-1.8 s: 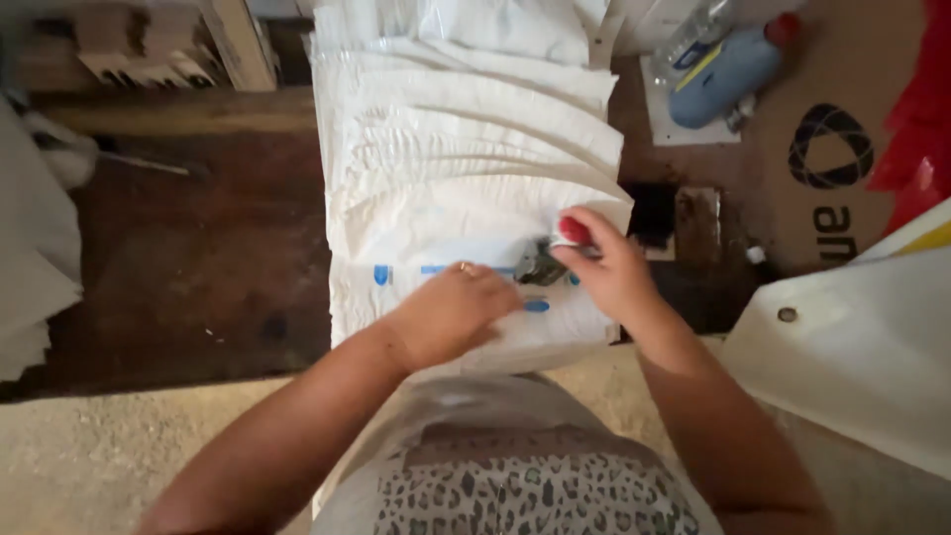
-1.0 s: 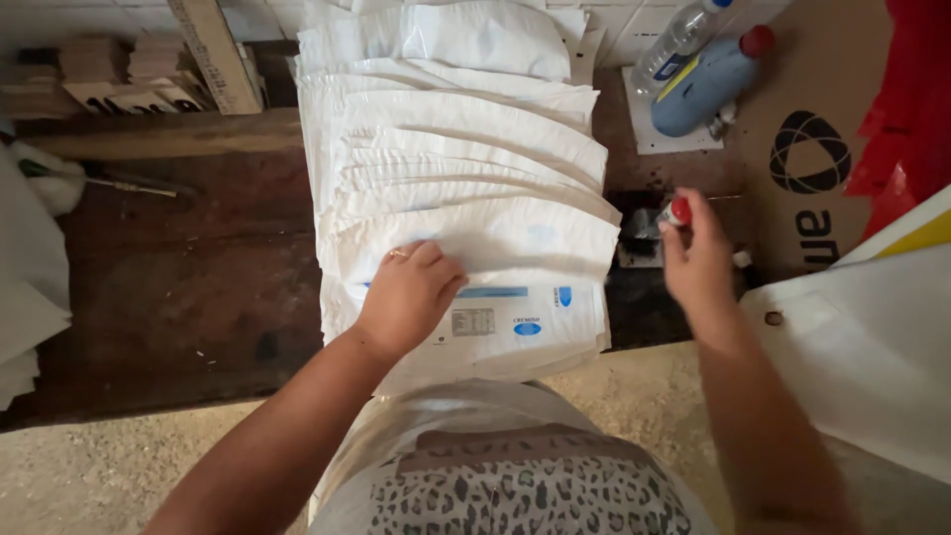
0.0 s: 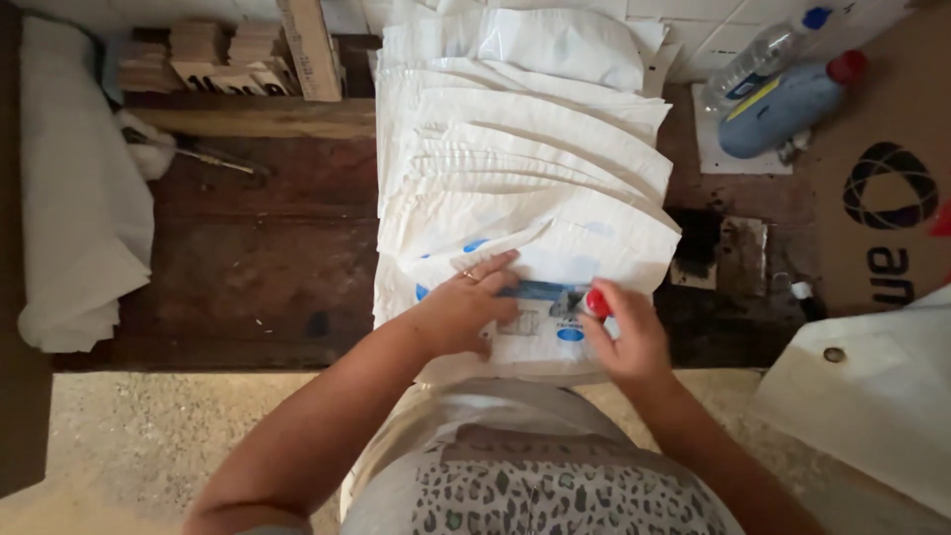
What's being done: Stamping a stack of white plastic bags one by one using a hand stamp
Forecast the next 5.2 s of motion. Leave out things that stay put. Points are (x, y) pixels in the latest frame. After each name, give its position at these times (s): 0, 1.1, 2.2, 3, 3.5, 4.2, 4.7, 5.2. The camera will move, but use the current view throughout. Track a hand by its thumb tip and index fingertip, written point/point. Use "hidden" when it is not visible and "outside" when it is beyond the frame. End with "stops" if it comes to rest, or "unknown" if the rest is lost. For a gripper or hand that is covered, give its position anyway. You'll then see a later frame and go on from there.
hand stamp with red knob: (578, 305) (606, 314) (731, 243) (650, 293) (657, 277) (653, 266) (733, 245) (728, 237)
left hand: (485, 360)/(504, 322) (511, 256)/(504, 252) (501, 314)/(502, 309) (497, 344)/(519, 293) (503, 328)/(500, 316) (497, 352)/(526, 326) (518, 321)/(513, 310) (516, 263)/(512, 256)
right hand: (574, 319)/(591, 284) (607, 332)/(627, 295) (742, 252)/(771, 219) (674, 305)/(694, 267) (680, 291)/(709, 248) (672, 273)/(696, 233) (743, 252)/(771, 219) (734, 241)/(758, 207)

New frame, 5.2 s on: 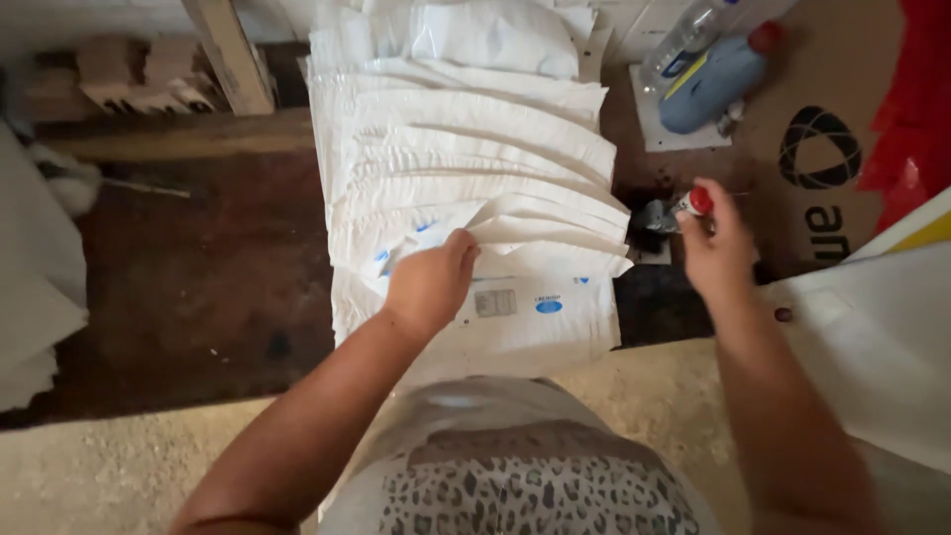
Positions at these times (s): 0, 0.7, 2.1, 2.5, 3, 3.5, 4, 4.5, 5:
hand stamp with red knob: (673, 213) (558, 261) (666, 221) (674, 200) (704, 195) (535, 272) (566, 288) (621, 224) (663, 217)
left hand: (471, 261)/(467, 254) (471, 343)/(485, 312) (471, 267)/(461, 264) (500, 303)/(504, 247) (461, 305)/(471, 253) (454, 344)/(480, 298) (473, 273)/(469, 269) (459, 330)/(474, 303) (466, 269)/(463, 265)
right hand: (679, 216)/(697, 181) (564, 263)/(575, 223) (672, 227)/(694, 195) (683, 199)/(701, 165) (729, 198)/(754, 165) (541, 278)/(546, 240) (568, 301)/(583, 259) (637, 231)/(658, 189) (669, 223)/(688, 193)

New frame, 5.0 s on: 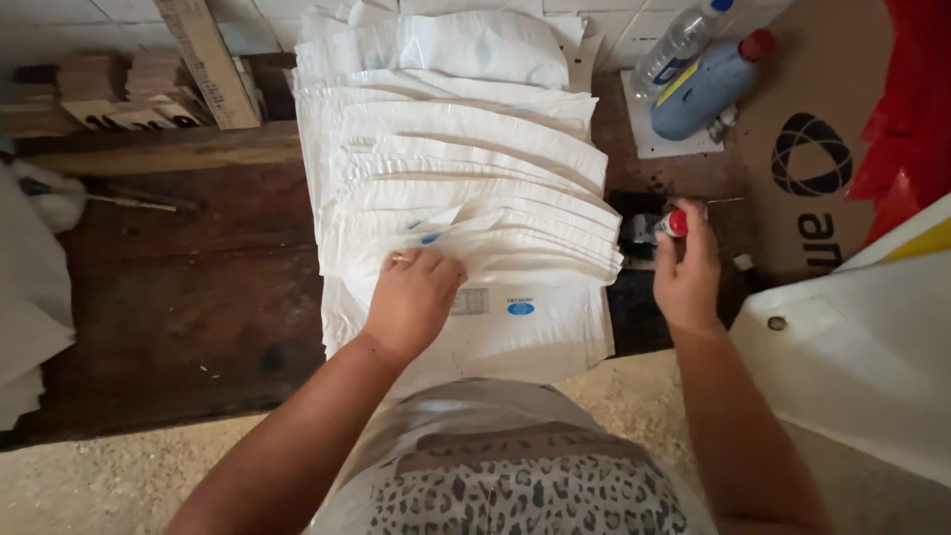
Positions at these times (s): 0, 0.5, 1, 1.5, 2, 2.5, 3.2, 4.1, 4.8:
hand stamp with red knob: (655, 226) (686, 205) (515, 280) (599, 263) (592, 282) (523, 270) (666, 221) (544, 281) (693, 198)
left hand: (458, 280)/(455, 276) (464, 342)/(483, 284) (454, 326)/(463, 265) (459, 311)/(457, 301) (463, 300)/(457, 290) (458, 345)/(484, 310) (468, 296)/(463, 293) (451, 342)/(472, 275) (455, 295)/(451, 289)
right hand: (662, 232)/(681, 202) (699, 204)/(726, 172) (516, 292)/(522, 256) (626, 269)/(647, 226) (624, 288)/(641, 247) (521, 271)/(529, 233) (669, 230)/(690, 195) (544, 292)/(551, 256) (706, 206)/(739, 168)

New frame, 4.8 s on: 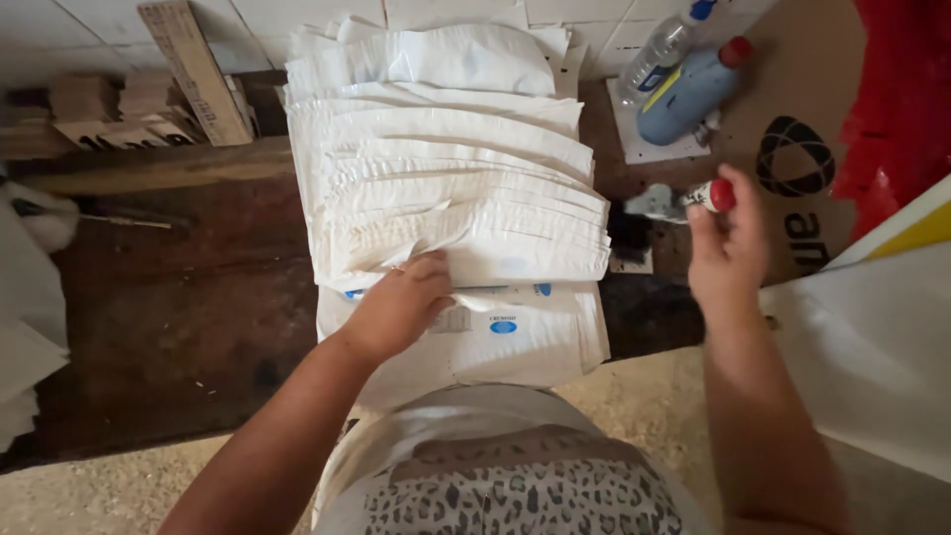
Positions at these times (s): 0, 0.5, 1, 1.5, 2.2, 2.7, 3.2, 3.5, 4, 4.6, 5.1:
hand stamp with red knob: (679, 201) (653, 219) (672, 213) (509, 282) (509, 283) (686, 217) (662, 218) (654, 224) (507, 313) (517, 318) (600, 243)
left hand: (448, 303)/(445, 297) (439, 269)/(431, 270) (440, 341)/(458, 288) (431, 341)/(441, 318) (445, 360)/(467, 328) (450, 307)/(444, 302) (442, 273)/(434, 266) (467, 346)/(480, 291) (412, 372)/(434, 330) (429, 285)/(429, 278) (436, 359)/(454, 314)
right hand: (692, 208)/(722, 171) (656, 228)/(674, 194) (692, 214)/(717, 181) (509, 286)/(516, 246) (513, 282)/(517, 245) (694, 225)/(724, 188) (670, 223)/(687, 191) (656, 222)/(671, 189) (506, 325)/(513, 292) (516, 333)/(522, 297) (621, 246)/(643, 203)

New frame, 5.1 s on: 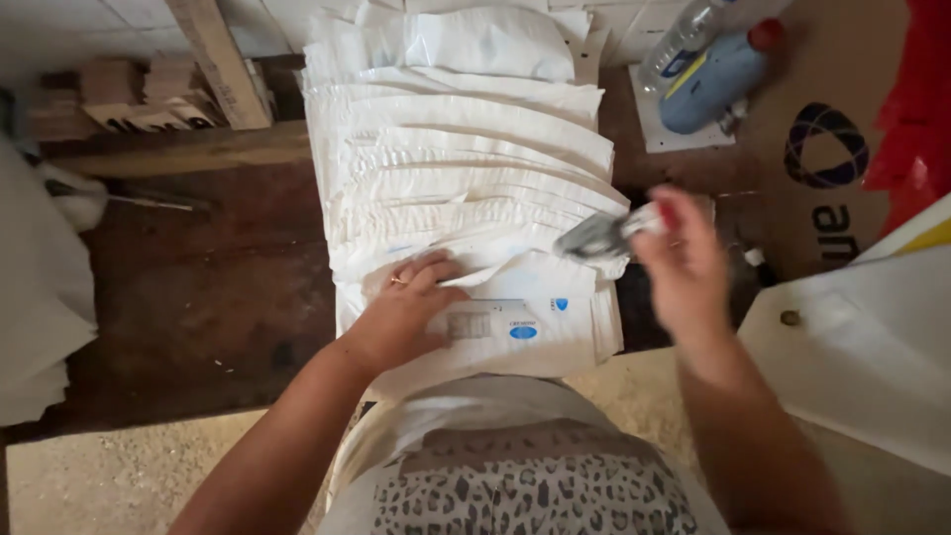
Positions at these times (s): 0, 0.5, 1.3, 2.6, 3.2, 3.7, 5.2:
hand stamp with red knob: (615, 232) (682, 212) (699, 215) (707, 216) (662, 223) (675, 253) (614, 323)
left hand: (446, 345)/(466, 300) (435, 290)/(437, 252) (436, 326)/(434, 331) (449, 328)/(446, 319) (463, 285)/(446, 240) (439, 338)/(460, 286) (444, 274)/(442, 275)
right hand: (637, 235)/(660, 191) (687, 220)/(711, 185) (730, 220)/(754, 187) (713, 228)/(739, 191) (664, 230)/(683, 200) (703, 255)/(731, 221) (644, 329)/(660, 288)

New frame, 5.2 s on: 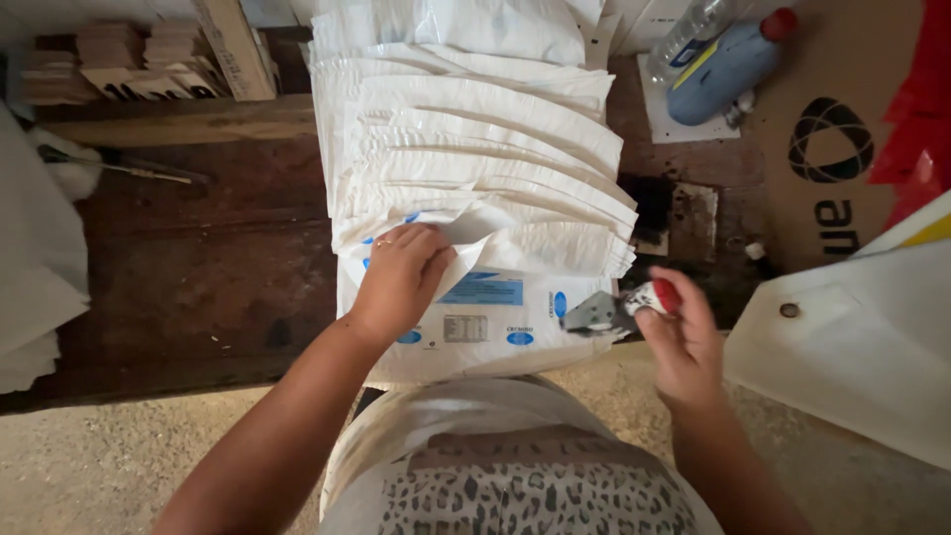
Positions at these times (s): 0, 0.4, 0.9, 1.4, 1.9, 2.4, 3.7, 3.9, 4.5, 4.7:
hand stamp with red knob: (620, 308) (527, 284) (537, 257) (553, 261) (532, 270) (544, 241) (522, 243) (522, 241) (513, 277) (523, 267)
bunch of white plastic bags with blue print: (483, 253) (482, 244) (483, 241) (488, 236) (480, 225) stops
left hand: (450, 254)/(448, 255) (460, 238)/(454, 233) (474, 276)/(492, 257) (487, 266)/(484, 213) (459, 218)/(430, 151) (451, 210)/(424, 147) (431, 228)/(411, 161) (430, 225)/(411, 158) (446, 203)/(422, 131) (451, 194)/(430, 123)
right hand: (650, 314)/(666, 274) (531, 255)/(534, 218) (535, 230)/(525, 204) (554, 222)/(536, 208) (535, 227)/(522, 204) (540, 204)/(532, 183) (523, 206)/(532, 189) (531, 203)/(539, 186) (535, 249)/(556, 234) (628, 221)/(650, 210)

